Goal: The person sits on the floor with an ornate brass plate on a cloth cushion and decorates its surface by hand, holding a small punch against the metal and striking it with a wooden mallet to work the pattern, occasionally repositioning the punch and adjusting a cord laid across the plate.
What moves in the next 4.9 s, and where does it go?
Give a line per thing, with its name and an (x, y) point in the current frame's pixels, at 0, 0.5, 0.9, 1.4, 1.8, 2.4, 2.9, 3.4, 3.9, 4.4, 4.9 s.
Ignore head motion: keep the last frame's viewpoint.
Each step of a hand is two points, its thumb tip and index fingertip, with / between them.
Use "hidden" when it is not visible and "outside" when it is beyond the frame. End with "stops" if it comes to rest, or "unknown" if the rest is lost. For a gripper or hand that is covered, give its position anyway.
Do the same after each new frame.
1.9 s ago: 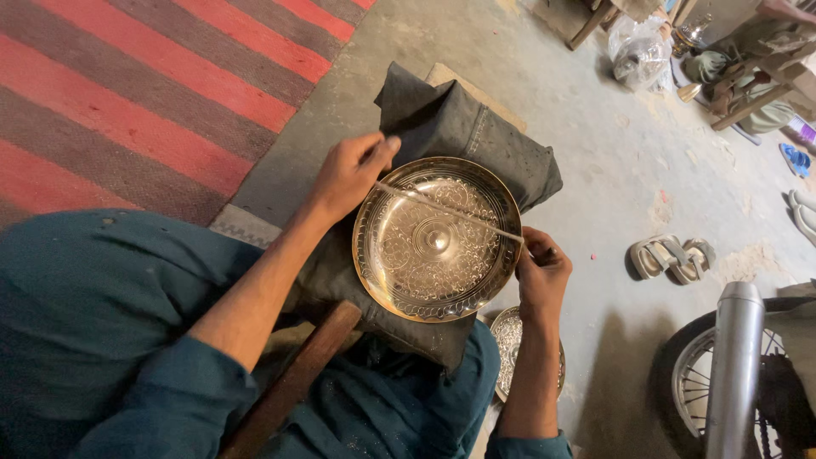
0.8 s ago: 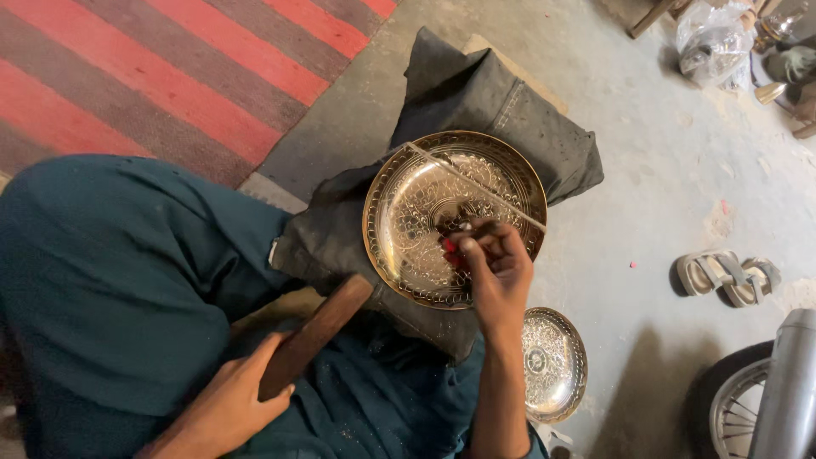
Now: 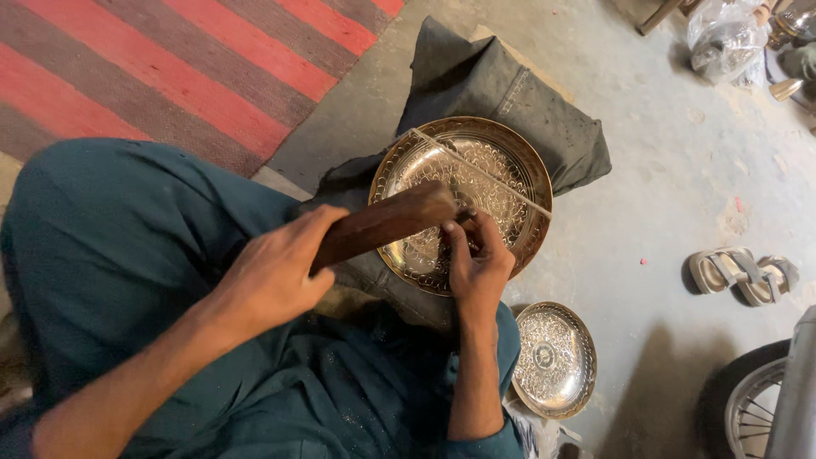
dark wooden mallet stick: (351, 237) (374, 188) (358, 193) (380, 182) (385, 179) (393, 172) (367, 169) (392, 170) (363, 168) (347, 246) (327, 216)
small metal punch with red band: (463, 219) (462, 219) (460, 225) (460, 217) (459, 217) (459, 218) (459, 223) (464, 217) (460, 220) (443, 215) (444, 216)
left hand: (329, 268)/(341, 208) (355, 202)/(404, 146) (346, 194)/(413, 157) (355, 177)/(417, 153) (360, 174)/(418, 150) (369, 177)/(419, 145) (348, 167)/(411, 144) (367, 180)/(428, 135) (353, 163)/(417, 137) (336, 285)/(351, 216) (316, 241)/(348, 174)
right hand: (452, 223)/(464, 207) (452, 224)/(463, 209) (450, 223)/(460, 208) (450, 222)/(460, 208) (451, 223)/(461, 210) (452, 225)/(464, 206) (454, 223)/(465, 208) (453, 220)/(459, 222) (451, 222)/(454, 215) (437, 225)/(443, 204) (434, 225)/(445, 205)

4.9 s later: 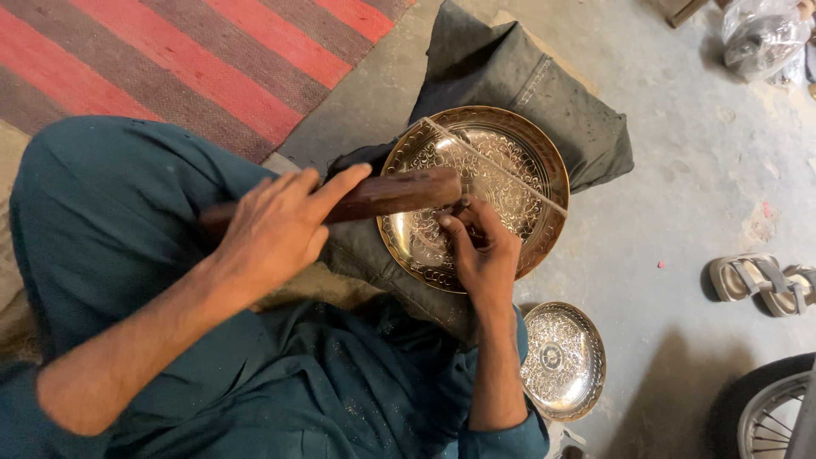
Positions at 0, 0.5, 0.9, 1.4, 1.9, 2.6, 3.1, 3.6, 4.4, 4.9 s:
dark wooden mallet stick: (334, 205) (341, 186) (344, 183) (351, 182) (346, 180) (359, 178) (364, 170) (354, 191) (327, 214) (326, 205)
small metal punch with red band: (456, 210) (455, 210) (456, 214) (457, 211) (456, 213) (458, 208) (457, 209) (458, 215) (436, 214) (435, 215)
left hand: (323, 231)/(358, 163) (331, 193)/(382, 147) (331, 186)/(381, 142) (336, 192)/(378, 140) (335, 184)/(383, 143) (337, 201)/(383, 139) (340, 182)/(389, 133) (325, 219)/(360, 151) (316, 240)/(338, 175) (316, 220)/(350, 163)
right hand: (446, 219)/(458, 199) (445, 219)/(457, 206) (443, 219)/(453, 208) (444, 221)/(453, 200) (447, 219)/(453, 212) (451, 216)/(460, 194) (448, 217)/(456, 200) (457, 216)/(461, 221) (432, 227)/(434, 202) (433, 227)/(434, 205)

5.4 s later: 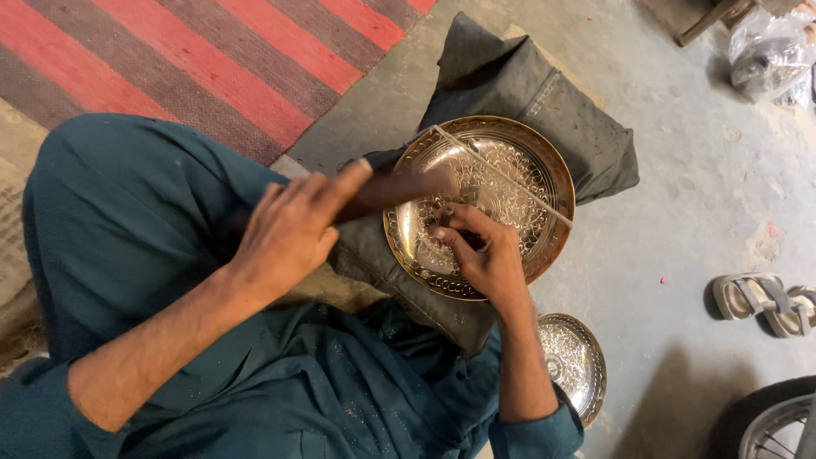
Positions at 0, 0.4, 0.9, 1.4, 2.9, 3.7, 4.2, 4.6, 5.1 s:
dark wooden mallet stick: (339, 205) (346, 202) (343, 199) (346, 196) (331, 257) (342, 229) (329, 226) (331, 222) (336, 214)
left hand: (329, 221)/(359, 162) (329, 218)/(361, 160) (328, 213)/(364, 159) (334, 220)/(363, 155) (327, 291)/(336, 224) (326, 252)/(346, 186) (322, 241)/(349, 184) (321, 240)/(349, 181) (329, 237)/(349, 174)
right hand: (440, 233)/(443, 209) (443, 233)/(445, 207) (440, 232)/(440, 213) (443, 232)/(442, 210) (436, 242)/(432, 217) (431, 241)/(431, 216) (431, 244)/(431, 230) (432, 242)/(431, 231) (436, 242)/(433, 217)

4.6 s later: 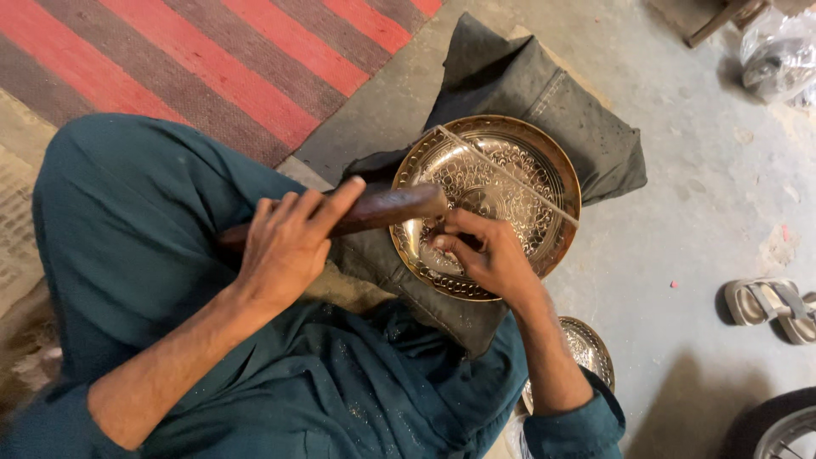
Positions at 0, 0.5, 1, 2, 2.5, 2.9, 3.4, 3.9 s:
dark wooden mallet stick: (335, 218) (340, 210) (333, 218) (342, 219) (326, 230) (303, 296) (295, 314) (295, 314)
small metal punch with red band: (437, 229) (435, 228) (440, 229) (433, 225) (425, 231) (621, 250) hidden hidden
left hand: (326, 239)/(354, 180) (334, 236)/(354, 172) (330, 235)/(361, 178) (329, 245)/(351, 176) (316, 254)/(345, 189) (298, 329)/(288, 267) (393, 229)/(380, 215) (440, 134)/(434, 130)
right hand: (437, 242)/(436, 231) (441, 242)/(438, 217) (440, 240)/(440, 228) (434, 239)/(435, 217) (434, 243)/(427, 232) (646, 250)/(668, 252) (540, 236)/(558, 221) (527, 233)/(544, 222)

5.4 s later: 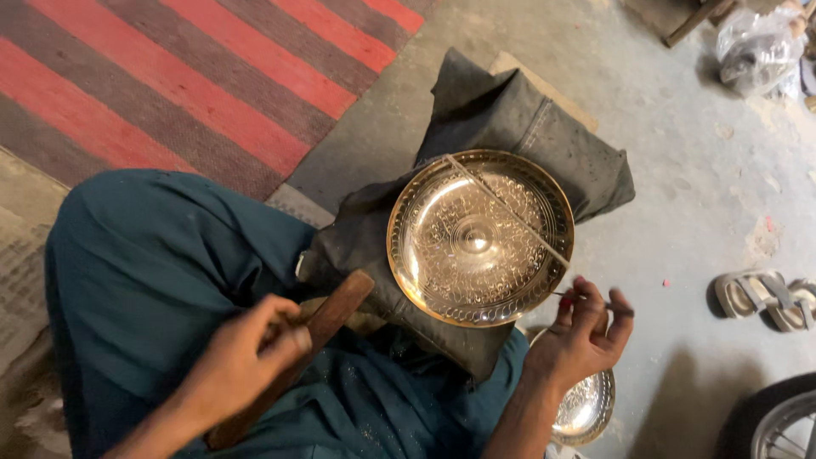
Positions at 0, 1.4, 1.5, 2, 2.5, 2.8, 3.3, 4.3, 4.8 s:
dark wooden mallet stick: (293, 357) (353, 211) (372, 215) (351, 210) (377, 203) (361, 200) (390, 202) (383, 195) (367, 251)
small metal punch with red band: (587, 300) (460, 243) (462, 241) (458, 244) (461, 241) (456, 250) (459, 245) stops
left hand: (303, 341)/(294, 311) (346, 196)/(412, 172) (353, 214)/(414, 171) (356, 199)/(416, 173) (355, 190)/(414, 160) (355, 188)/(416, 166) (353, 186)/(414, 169) (372, 182)/(433, 165) (331, 281)/(364, 202)
right hand: (592, 298)/(606, 294) (453, 246)/(469, 225) (454, 244)/(467, 227) (449, 243)/(458, 239) (452, 246)/(466, 228) (450, 246)/(456, 235) (455, 249)/(463, 232) (451, 246)/(457, 239) (461, 245)/(463, 248)

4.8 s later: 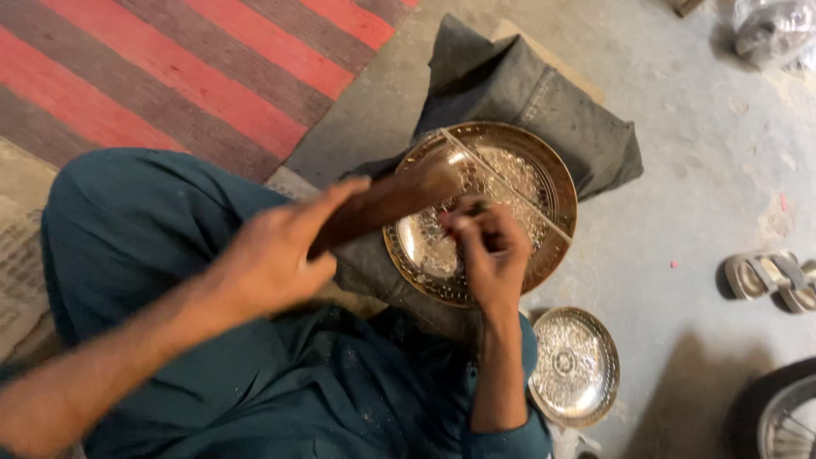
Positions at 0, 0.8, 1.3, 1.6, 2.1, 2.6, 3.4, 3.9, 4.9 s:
dark wooden mallet stick: (354, 219) (316, 207) (333, 201) (323, 203) (338, 194) (323, 200) (325, 200) (325, 190) (323, 254)
small metal punch with red band: (456, 219) (436, 213) (437, 214) (435, 219) (436, 216) (435, 221) (435, 218) (440, 216) (426, 219)
left hand: (326, 259)/(359, 177) (308, 230)/(342, 159) (321, 217)/(361, 159) (315, 208)/(360, 161) (318, 209)/(355, 155) (316, 205)/(358, 159) (322, 209)/(363, 156) (316, 196)/(368, 149) (317, 293)/(321, 221)
right hand: (461, 221)/(462, 225) (432, 223)/(438, 198) (430, 223)/(435, 207) (431, 225)/(434, 209) (434, 222)/(437, 199) (434, 225)/(432, 202) (434, 223)/(436, 199) (435, 220)/(439, 206) (425, 232)/(421, 207)

